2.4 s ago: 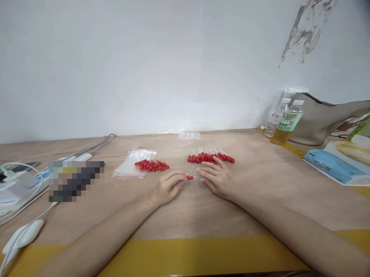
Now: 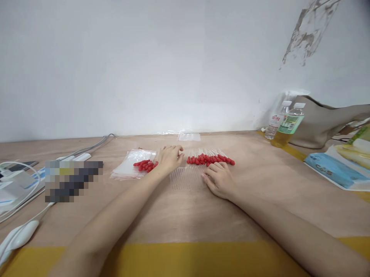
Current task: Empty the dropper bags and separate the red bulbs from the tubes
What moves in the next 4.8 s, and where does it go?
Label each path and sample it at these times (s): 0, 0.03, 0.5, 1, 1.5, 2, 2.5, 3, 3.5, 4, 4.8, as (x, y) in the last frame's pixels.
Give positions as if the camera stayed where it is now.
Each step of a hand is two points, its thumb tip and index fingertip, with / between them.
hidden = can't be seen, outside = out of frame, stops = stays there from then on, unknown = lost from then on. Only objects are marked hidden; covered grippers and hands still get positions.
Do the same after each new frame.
red dropper bulb: hidden hidden hidden (184, 176) (188, 177) (189, 180) (189, 182) (188, 183) (187, 183) (187, 184) (142, 154)
clear dropper tube: hidden hidden (187, 150) (195, 176) (196, 178) (194, 181) (194, 182) (195, 182) (194, 183) (194, 183) (212, 169)
left hand: (183, 155)/(183, 153) (185, 155)/(184, 154) (189, 153)/(185, 158) (184, 178)/(182, 178) (191, 183)/(191, 176) (190, 181)/(191, 179) (189, 181)/(185, 184) (189, 182)/(184, 187) (188, 182)/(184, 188) (185, 182)/(182, 190) (142, 156)/(142, 151)
right hand: (203, 175)/(206, 178) (204, 174)/(206, 178) (207, 172)/(208, 175) (200, 179)/(197, 174) (201, 177)/(200, 177) (196, 181)/(195, 181) (199, 183)/(196, 182) (199, 184)/(197, 182) (205, 183)/(198, 183) (206, 184)/(197, 184) (213, 169)/(209, 170)

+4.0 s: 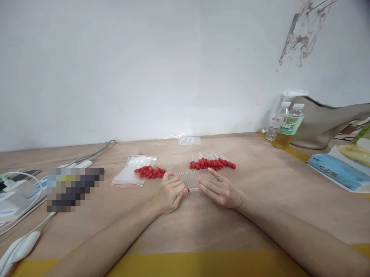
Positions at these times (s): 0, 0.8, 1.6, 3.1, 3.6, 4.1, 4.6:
red dropper bulb: (188, 190) (143, 160) hidden hidden hidden hidden hidden
clear dropper tube: (195, 189) (213, 173) hidden hidden hidden hidden hidden
red dropper bulb: hidden hidden hidden (188, 180) (187, 186) (189, 188) (190, 190)
clear dropper tube: hidden hidden hidden (200, 178) (196, 186) (197, 189) (196, 191)
left hand: (186, 188)/(184, 196) (143, 162)/(142, 157) (164, 165)/(164, 166) (182, 184)/(186, 181) (191, 191)/(192, 185) (191, 191)/(192, 187) (188, 189)/(186, 196)
right hand: (207, 190)/(198, 189) (214, 174)/(210, 175) (204, 184)/(205, 176) (206, 180)/(203, 170) (202, 186)/(200, 186) (199, 191)/(197, 184) (200, 191)/(203, 192)

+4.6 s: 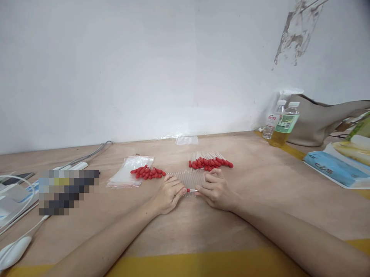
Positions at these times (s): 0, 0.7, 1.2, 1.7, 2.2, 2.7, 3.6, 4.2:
red dropper bulb: (187, 190) (166, 169) (143, 165) hidden hidden hidden hidden hidden
clear dropper tube: (194, 191) (208, 172) (208, 172) hidden hidden hidden hidden hidden
red dropper bulb: hidden hidden (191, 164) (191, 164) (184, 164) (177, 164) (186, 194) (144, 162)
clear dropper tube: hidden hidden hidden hidden hidden (187, 160) (191, 193) (205, 170)
left hand: (185, 189)/(183, 196) (165, 171)/(169, 170) (149, 166)/(146, 167) (159, 164)/(158, 166) (194, 159)/(190, 164) (179, 166)/(180, 163) (187, 195)/(186, 199) (143, 163)/(146, 159)
right hand: (197, 191)/(200, 192) (210, 172)/(206, 171) (214, 175)/(211, 173) (212, 179)/(207, 177) (212, 175)/(207, 176) (213, 170)/(211, 162) (194, 194)/(195, 195) (210, 173)/(206, 170)

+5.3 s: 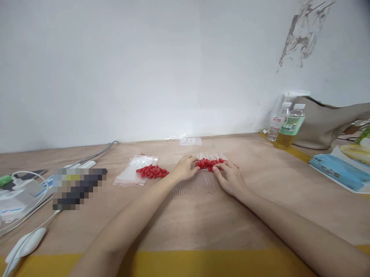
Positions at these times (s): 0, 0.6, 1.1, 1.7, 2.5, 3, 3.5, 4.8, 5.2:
red dropper bulb: (197, 163) (191, 153) (189, 187) (190, 194) (142, 158) (137, 164) hidden hidden hidden
clear dropper tube: hidden (200, 150) (200, 185) (195, 194) (209, 169) (211, 173) hidden hidden hidden
left hand: (199, 167)/(200, 162) (192, 156)/(194, 152) (183, 191)/(189, 186) (189, 192)/(187, 197) (139, 161)/(145, 164) (143, 162)/(140, 163) (192, 173)/(192, 170) (185, 192)/(190, 187) (193, 194)/(195, 188)
right hand: (215, 168)/(214, 168) (216, 168)/(217, 160) (202, 187)/(197, 183) (199, 193)/(199, 193) (215, 172)/(210, 168) (215, 173)/(210, 171) (209, 180)/(212, 185) (205, 186)/(199, 184) (202, 191)/(198, 189)

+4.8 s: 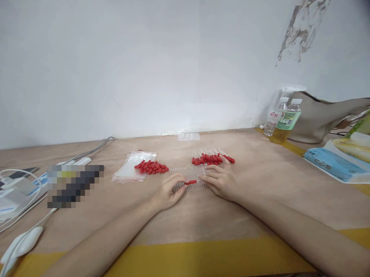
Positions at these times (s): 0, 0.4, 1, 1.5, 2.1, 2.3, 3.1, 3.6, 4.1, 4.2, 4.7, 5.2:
red dropper bulb: (191, 182) (191, 185) (191, 187) (143, 157) (137, 161) (132, 159) hidden hidden hidden hidden hidden hidden
clear dropper tube: (201, 181) (197, 185) (197, 188) (214, 167) (212, 172) (212, 172) hidden hidden hidden hidden hidden hidden
red dropper bulb: hidden hidden hidden hidden hidden (193, 161) (192, 161) (181, 158) (191, 183) (189, 183) (192, 185) (169, 172)
clear dropper tube: hidden hidden hidden hidden hidden hidden hidden (188, 148) (196, 183) (197, 183) (196, 185) (211, 167)
left hand: (185, 187)/(190, 182) (193, 188)/(195, 183) (191, 187)/(191, 192) (147, 156)/(148, 154) (147, 158)/(141, 160) (139, 152)/(138, 157) (194, 160)/(191, 160) (180, 158)/(177, 150) (186, 185)/(189, 181) (189, 184)/(191, 176) (192, 186)/(193, 185) (168, 173)/(171, 172)
right hand: (205, 181)/(198, 179) (201, 185)/(197, 183) (209, 188)/(196, 189) (222, 170)/(216, 166) (213, 172)/(211, 174) (214, 170)/(211, 171) (218, 168)/(213, 168) (217, 167)/(213, 162) (201, 184)/(197, 182) (201, 184)/(197, 183) (199, 186)/(193, 185) (214, 168)/(210, 165)

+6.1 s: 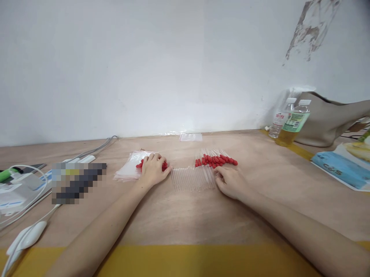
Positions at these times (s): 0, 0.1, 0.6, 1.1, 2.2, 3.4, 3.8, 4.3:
red dropper bulb: hidden hidden (197, 163) (197, 161) (190, 184) (187, 190) (161, 153) hidden
clear dropper tube: hidden hidden hidden hidden (199, 183) (193, 190) (203, 167) (206, 173)
red dropper bulb: hidden hidden hidden hidden (166, 163) (166, 163) (166, 163) (172, 156)
left hand: (171, 166)/(165, 165) (173, 167)/(166, 165) (176, 167)/(171, 166) (206, 163)/(197, 160) (186, 186)/(185, 186) (183, 188)/(181, 194) (158, 155)/(163, 155) (172, 157)/(171, 155)
right hand: (218, 176)/(215, 176) (217, 176)/(214, 175) (217, 173)/(213, 174) (221, 168)/(218, 172) (202, 188)/(196, 180) (209, 189)/(197, 188) (209, 171)/(203, 166) (208, 174)/(203, 173)

